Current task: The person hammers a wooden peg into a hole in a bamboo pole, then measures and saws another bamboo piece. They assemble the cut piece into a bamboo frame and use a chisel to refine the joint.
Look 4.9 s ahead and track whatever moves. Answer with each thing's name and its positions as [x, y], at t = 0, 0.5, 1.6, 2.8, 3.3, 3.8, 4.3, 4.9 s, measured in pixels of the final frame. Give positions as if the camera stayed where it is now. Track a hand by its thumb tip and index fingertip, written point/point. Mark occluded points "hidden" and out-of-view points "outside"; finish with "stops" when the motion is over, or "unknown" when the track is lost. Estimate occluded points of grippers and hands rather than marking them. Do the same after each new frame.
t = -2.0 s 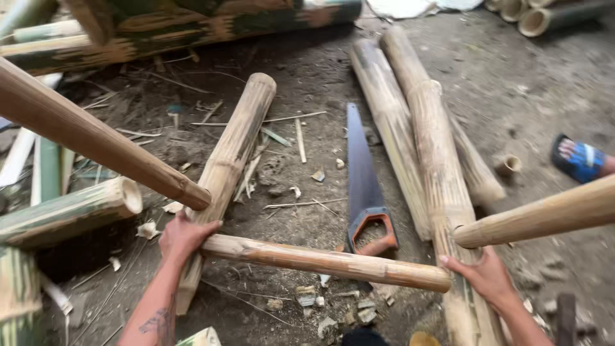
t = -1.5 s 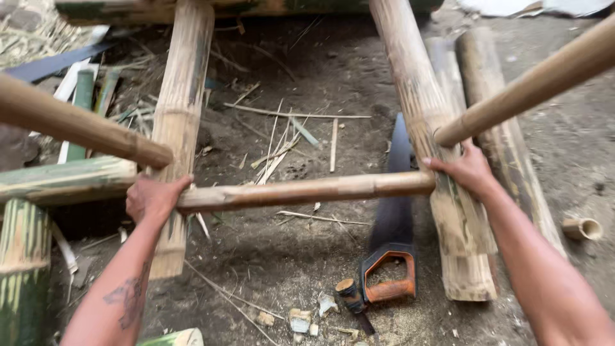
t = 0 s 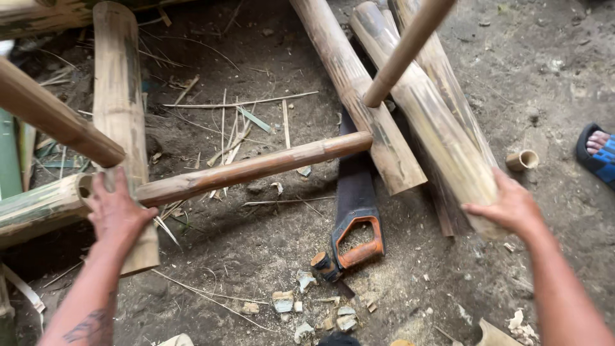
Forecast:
tan bamboo frame with crossbar and upright rods: [255, 168] [264, 161] [276, 219] stops
thick scraped bamboo pole: [432, 120] [421, 210] outside outside outside outside outside outside
claw hammer with wooden handle: hidden hidden outside outside [491, 313] stops
left hand: [162, 213]/[118, 165] [172, 205]/[124, 170] outside outside/[279, 345] outside/[280, 339] outside outside outside
right hand: [463, 211]/[496, 169] [492, 244]/[510, 212] outside outside [504, 339]/[513, 332] outside/[437, 333] outside/[371, 332] outside/[364, 317]

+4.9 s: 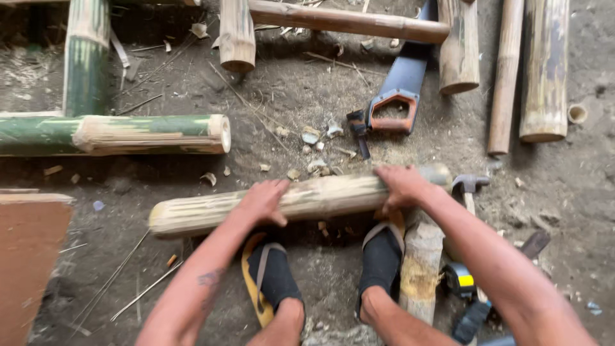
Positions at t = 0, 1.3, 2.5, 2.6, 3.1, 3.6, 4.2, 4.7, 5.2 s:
thick scraped bamboo pole: [303, 200] [289, 204] [291, 202] [289, 202] [292, 202] [284, 206] [277, 208] [282, 217] [296, 216]
left hand: [283, 233]/[283, 194] [285, 227]/[283, 182] [309, 198]/[298, 179] [310, 197]/[298, 177] [246, 231]/[250, 189] [223, 226]/[229, 194] [227, 245]/[220, 207] [236, 252]/[236, 211] [296, 205]/[294, 198]
right hand: [387, 217]/[377, 177] [421, 173]/[424, 174] [384, 164]/[383, 158] [385, 166]/[385, 159] [422, 177]/[427, 174] [409, 186]/[410, 183] [407, 187]/[407, 185] [411, 198]/[409, 194] [405, 207]/[408, 204]

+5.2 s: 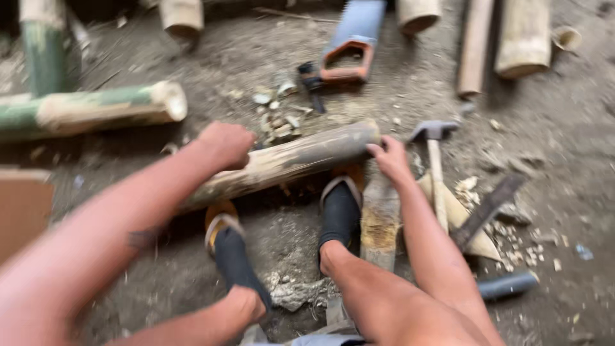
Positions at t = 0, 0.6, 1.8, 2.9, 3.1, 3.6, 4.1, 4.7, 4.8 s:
thick scraped bamboo pole: [259, 171] [239, 170] stops
worn wooden mallet: [380, 223] [380, 223] [387, 232] [382, 213] [391, 230] stops
machete with wrapped handle: [478, 219] [478, 219] [478, 219] [478, 219] [478, 219] [493, 230] [497, 234] [510, 234] [506, 231]
left hand: [239, 157]/[239, 151] [395, 209]/[408, 195] [320, 170]/[322, 166] [273, 155]/[276, 151] [260, 155]/[265, 150] [350, 148]/[358, 145] [355, 155]/[361, 152] [292, 142]/[297, 137] [282, 144]/[287, 139]
right hand: [368, 149]/[373, 146] [433, 237]/[429, 230] [366, 256]/[406, 238] [365, 227]/[391, 208] [430, 230]/[443, 224] [439, 248]/[465, 239] [445, 260]/[462, 264] [466, 273]/[489, 275] [467, 271]/[492, 273]

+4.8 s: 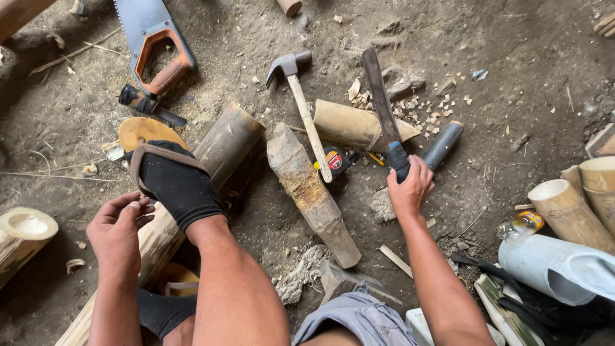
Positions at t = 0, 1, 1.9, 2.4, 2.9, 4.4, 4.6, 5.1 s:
thick scraped bamboo pole: [161, 234] [175, 231] [141, 247] stops
machete with wrapped handle: [385, 116] [370, 106] stops
black and yellow tape measure: [332, 160] [335, 150] [154, 222] [140, 220] [164, 207] [150, 240] [139, 251] [131, 270]
short yellow pencil: [376, 159] hidden hidden hidden hidden [206, 186] [196, 195] [211, 137]
left hand: [134, 203]/[137, 194] [194, 233]/[157, 207] [164, 192]/[186, 180] [139, 201]/[163, 188] [168, 180]/[192, 177] [190, 226]/[204, 220] [183, 221]/[202, 221] [184, 231]/[196, 219]
right hand: [391, 169]/[408, 156] [340, 166]/[348, 137] [203, 163]/[202, 139] [272, 173]/[264, 175] [203, 167]/[201, 168] [203, 211]/[209, 211] [189, 208]/[203, 210] [204, 154]/[214, 153]

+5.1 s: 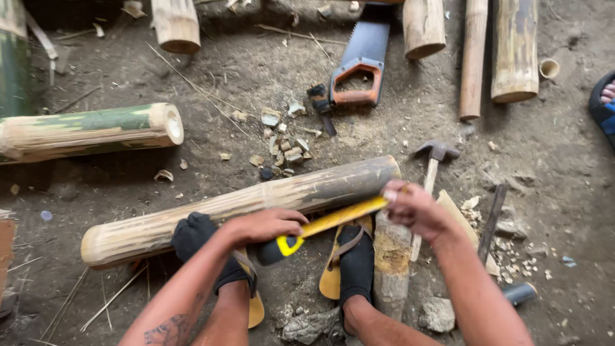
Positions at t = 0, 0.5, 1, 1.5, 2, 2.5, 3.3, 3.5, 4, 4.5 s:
black and yellow tape measure: [279, 247] [238, 240] [253, 238] [257, 238] [257, 237] [247, 245] [304, 297] stops
short yellow pencil: [405, 189] [410, 182] [350, 200] [347, 197] [344, 198] [360, 193] [347, 194] [344, 192] [340, 188] [340, 197]
left hand: [298, 232]/[303, 225] [266, 219]/[262, 216] [267, 207]/[251, 207] [267, 204]/[252, 206] [268, 203]/[252, 206] [275, 211]/[272, 234] [303, 256]/[299, 250] [297, 224]/[291, 183] [292, 227]/[287, 182] [290, 228]/[285, 182]
right hand: [385, 196]/[384, 198] [396, 172]/[404, 173] [328, 200]/[332, 193] [331, 198]/[328, 192] [329, 199]/[328, 195] [342, 200]/[340, 193] [333, 195]/[331, 189] [332, 196]/[330, 191] [333, 191]/[330, 186] [332, 194]/[328, 190]

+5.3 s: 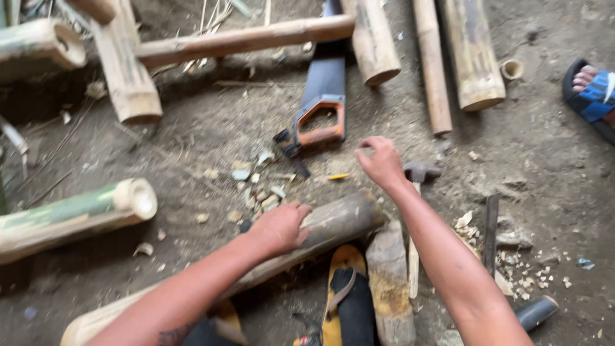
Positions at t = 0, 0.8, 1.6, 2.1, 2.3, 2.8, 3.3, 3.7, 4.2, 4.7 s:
black and yellow tape measure: [306, 339] [306, 339] [306, 339] [296, 334] [287, 318] [315, 256] [336, 276] [378, 271] [414, 274] [391, 267]
thin tan bamboo rod: [431, 60] [425, 92] [205, 189] [189, 195] [188, 200] [203, 191] stops
left hand: [309, 229]/[308, 208] [363, 192]/[359, 183] [259, 229]/[264, 201] outside/[293, 328] [284, 337]/[282, 320] [300, 273]/[323, 301] [303, 264]/[297, 266] [211, 208]/[217, 218] [180, 178]/[185, 178] [214, 187]/[229, 192]
right hand: [359, 151]/[364, 144] [437, 168]/[400, 158] [328, 282]/[329, 239] [283, 247]/[289, 214] [288, 249]/[292, 228] [311, 273]/[298, 246] [336, 308]/[320, 260] [372, 289]/[361, 263] [412, 290]/[398, 264] [378, 286]/[371, 266]

